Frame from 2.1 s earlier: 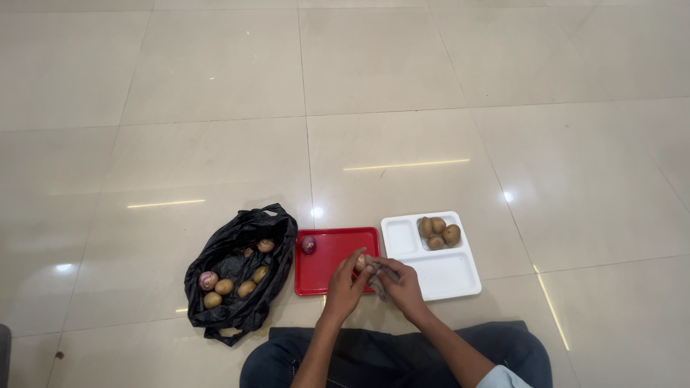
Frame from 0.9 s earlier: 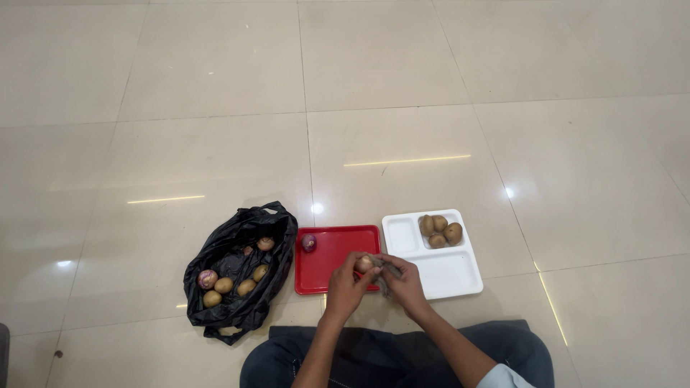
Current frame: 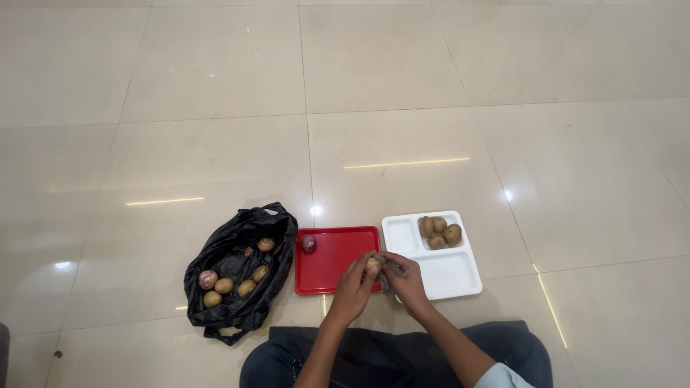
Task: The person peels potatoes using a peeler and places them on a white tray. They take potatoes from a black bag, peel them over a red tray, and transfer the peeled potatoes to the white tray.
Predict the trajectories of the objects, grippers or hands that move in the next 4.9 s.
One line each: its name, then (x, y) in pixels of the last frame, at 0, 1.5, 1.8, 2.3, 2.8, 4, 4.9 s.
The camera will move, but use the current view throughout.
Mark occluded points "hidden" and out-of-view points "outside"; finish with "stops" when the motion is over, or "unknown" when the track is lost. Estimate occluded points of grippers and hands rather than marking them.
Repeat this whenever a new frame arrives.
small brown potato: (373, 264) (361, 260) (361, 260) (367, 265) (363, 259) (369, 264) (361, 258)

